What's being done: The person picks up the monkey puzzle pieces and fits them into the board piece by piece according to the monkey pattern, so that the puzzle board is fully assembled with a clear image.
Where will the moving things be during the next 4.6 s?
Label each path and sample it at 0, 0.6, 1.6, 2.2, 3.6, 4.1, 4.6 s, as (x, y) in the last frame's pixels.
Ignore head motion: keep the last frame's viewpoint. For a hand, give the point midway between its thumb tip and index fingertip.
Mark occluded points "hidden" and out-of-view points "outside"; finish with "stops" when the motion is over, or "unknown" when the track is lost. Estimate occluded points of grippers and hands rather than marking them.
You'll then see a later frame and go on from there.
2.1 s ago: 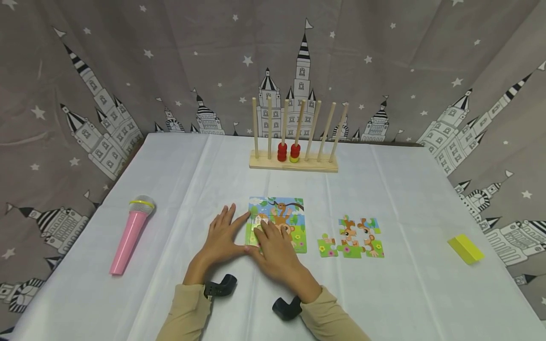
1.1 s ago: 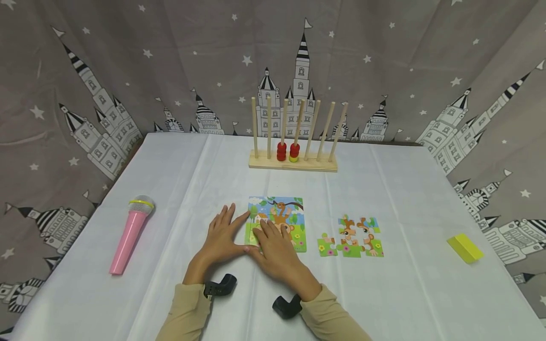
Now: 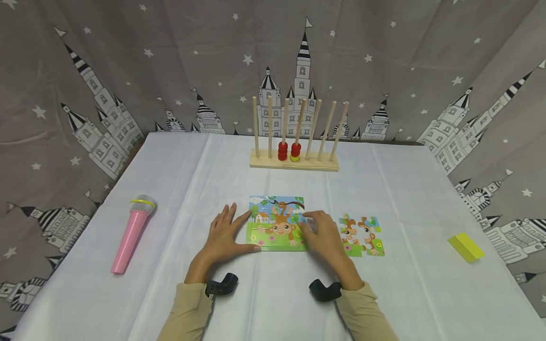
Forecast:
puzzle piece with monkey face and ear: (349, 226) (349, 226) (349, 226) (348, 225) (344, 223) (317, 219) (286, 217)
right hand: (290, 219) (338, 215) (335, 223) (333, 223) (326, 225) (299, 219) (269, 217)

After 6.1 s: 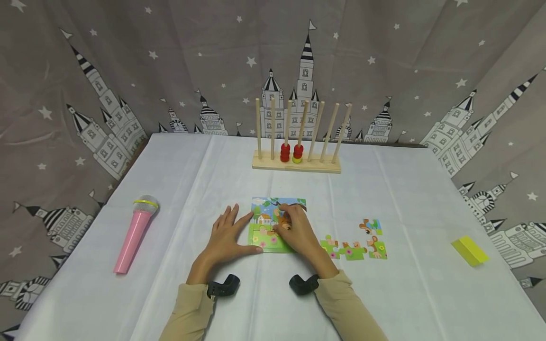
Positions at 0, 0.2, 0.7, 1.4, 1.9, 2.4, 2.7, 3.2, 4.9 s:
right hand: (266, 218) (265, 225) (264, 239) (263, 238) (263, 239) (262, 240) (264, 237) (284, 226) (365, 220)

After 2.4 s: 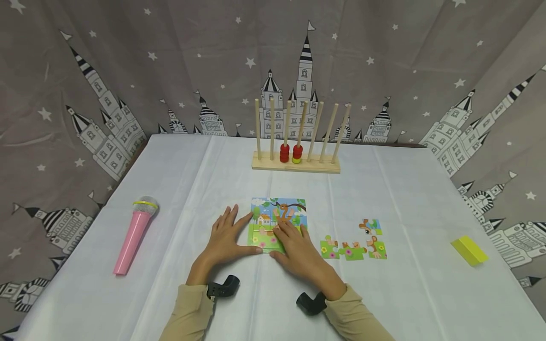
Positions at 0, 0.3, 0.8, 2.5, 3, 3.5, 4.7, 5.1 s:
puzzle piece with monkey eye and blue sky: (370, 226) (370, 226) (370, 226) (370, 226) (371, 227) (371, 227) (370, 226) (359, 226)
right hand: (262, 240) (264, 237) (284, 227) (365, 220) (361, 223) (362, 224) (359, 221) (349, 220)

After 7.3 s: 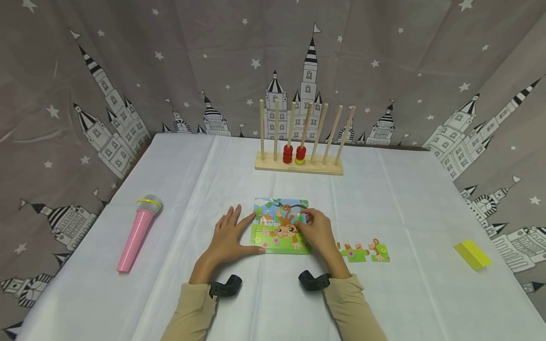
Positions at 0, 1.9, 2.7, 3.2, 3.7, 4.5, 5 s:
right hand: (287, 217) (287, 219) (291, 226) (315, 238) (319, 245) stops

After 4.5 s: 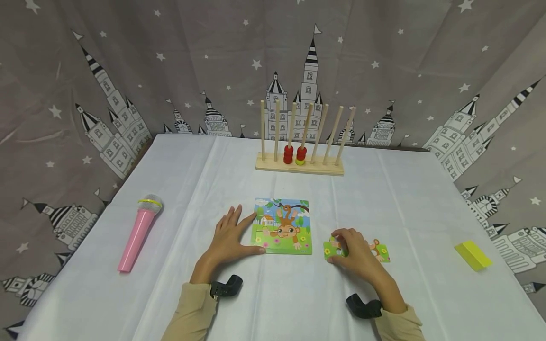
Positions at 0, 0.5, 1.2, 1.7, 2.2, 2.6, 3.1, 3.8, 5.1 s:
green corner puzzle piece with yellow flower: (333, 249) (333, 249) (332, 251) (330, 251) (314, 244) (289, 235) (268, 230) (264, 234) (263, 238)
right hand: (319, 247) (319, 247) (320, 246) (318, 248) (305, 239) (279, 231) (258, 224) (255, 226) (253, 235)

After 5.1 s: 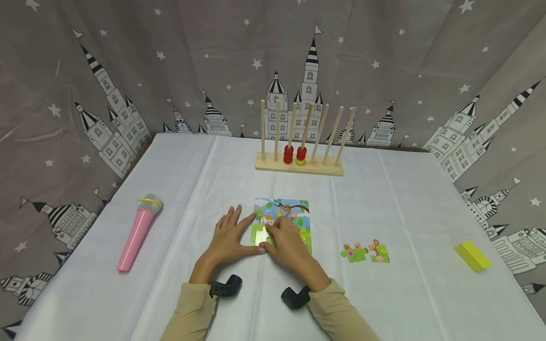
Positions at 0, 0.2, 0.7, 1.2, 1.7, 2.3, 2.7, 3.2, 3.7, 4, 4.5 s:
right hand: (252, 235) (252, 235) (252, 236) (257, 236) (281, 232) (331, 232) (343, 242) (343, 251) (345, 250) (345, 249) (343, 244)

